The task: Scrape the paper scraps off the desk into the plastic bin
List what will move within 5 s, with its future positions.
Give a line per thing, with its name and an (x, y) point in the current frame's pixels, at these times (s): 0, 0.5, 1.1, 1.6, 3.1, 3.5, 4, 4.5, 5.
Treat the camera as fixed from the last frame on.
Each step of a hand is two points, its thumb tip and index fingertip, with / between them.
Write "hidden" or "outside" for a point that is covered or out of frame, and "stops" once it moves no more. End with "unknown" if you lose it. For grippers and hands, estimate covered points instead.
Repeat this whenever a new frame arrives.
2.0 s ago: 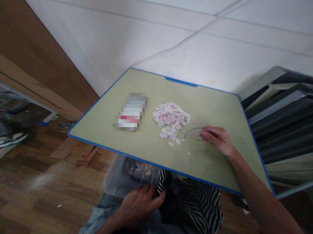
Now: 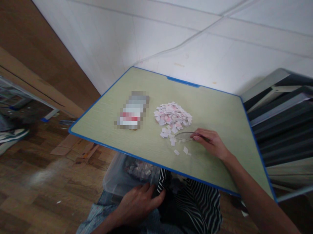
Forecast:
clear plastic protractor: (188, 136) (190, 137) (195, 135) (197, 135) (198, 139) (194, 140) (183, 142) (191, 146) (191, 137)
small white paper scrap: (177, 152) (177, 152) (177, 152) (177, 152) (177, 152) (177, 152) (177, 152) (181, 161) (181, 161)
right hand: (195, 137)/(194, 141) (196, 137)/(195, 141) (202, 135)/(202, 140) (203, 135)/(205, 140) (204, 137)/(205, 143) (200, 138)/(202, 144) (188, 141)/(192, 147) (196, 144)/(199, 151) (197, 136)/(200, 142)

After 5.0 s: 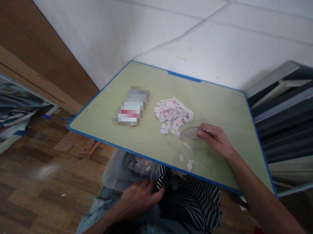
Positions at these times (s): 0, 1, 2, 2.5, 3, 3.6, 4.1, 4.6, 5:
clear plastic protractor: (192, 133) (196, 129) (190, 135) (195, 136) (195, 133) (195, 138) (181, 139) (192, 131) (190, 137)
right hand: (198, 132)/(201, 139) (201, 128)/(204, 135) (197, 134)/(198, 140) (200, 134)/(205, 140) (202, 133)/(204, 139) (201, 136)/(204, 142) (189, 140)/(189, 144) (200, 132)/(200, 138) (198, 136)/(200, 142)

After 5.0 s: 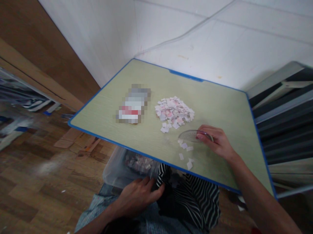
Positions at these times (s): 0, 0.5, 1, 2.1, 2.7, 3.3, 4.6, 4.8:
clear plastic protractor: (191, 136) (188, 132) (192, 131) (183, 130) (188, 132) (186, 127) (188, 128) (189, 132)
right hand: (199, 135)/(200, 141) (194, 133)/(193, 136) (199, 132)/(200, 136) (190, 133)/(187, 134) (194, 134)/(191, 135) (194, 131)/(190, 131) (195, 131)/(192, 131) (194, 133)/(194, 135)

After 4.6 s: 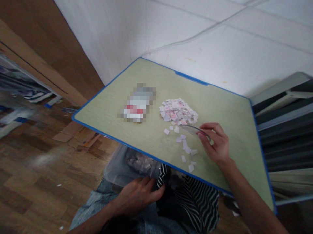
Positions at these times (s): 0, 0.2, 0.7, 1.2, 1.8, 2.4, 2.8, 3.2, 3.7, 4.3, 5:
clear plastic protractor: (192, 130) (193, 134) (192, 131) (196, 137) (189, 135) (195, 136) (188, 134) (192, 136) (194, 141) (193, 132) (190, 138)
right hand: (198, 134)/(196, 134) (198, 136)/(197, 138) (199, 135)/(197, 135) (203, 138)/(202, 140) (196, 137)/(194, 138) (203, 138)/(202, 140) (196, 138)/(193, 137) (200, 138)/(198, 140) (201, 140)/(200, 144) (201, 136)/(198, 137) (198, 138)/(197, 141)

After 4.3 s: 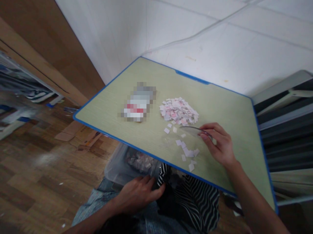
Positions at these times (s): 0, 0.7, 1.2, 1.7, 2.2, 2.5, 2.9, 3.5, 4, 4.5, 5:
clear plastic protractor: (193, 131) (190, 137) (190, 135) (191, 130) (191, 137) (193, 140) (192, 141) (190, 138) (192, 136) (187, 136) (190, 134)
right hand: (201, 136)/(198, 136) (198, 138)/(197, 140) (197, 135)/(196, 137) (197, 134)/(195, 134) (200, 139)/(198, 140) (201, 139)/(200, 142) (200, 141)/(199, 144) (199, 139)/(198, 141) (201, 138)/(199, 140) (195, 137)/(194, 138) (199, 136)/(197, 137)

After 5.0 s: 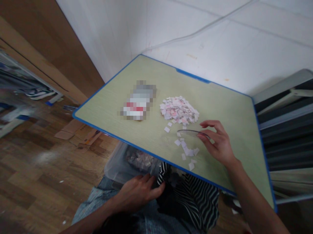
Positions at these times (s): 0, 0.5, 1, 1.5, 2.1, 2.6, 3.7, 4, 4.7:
clear plastic protractor: (190, 133) (190, 132) (194, 137) (189, 133) (199, 131) (197, 139) (182, 140) (185, 126) (186, 124)
right hand: (199, 135)/(197, 136) (198, 134)/(197, 134) (201, 137)/(200, 139) (197, 135)/(195, 135) (206, 134)/(204, 135) (205, 139)/(203, 143) (192, 141)/(190, 141) (194, 129)/(192, 130) (193, 128)/(191, 128)

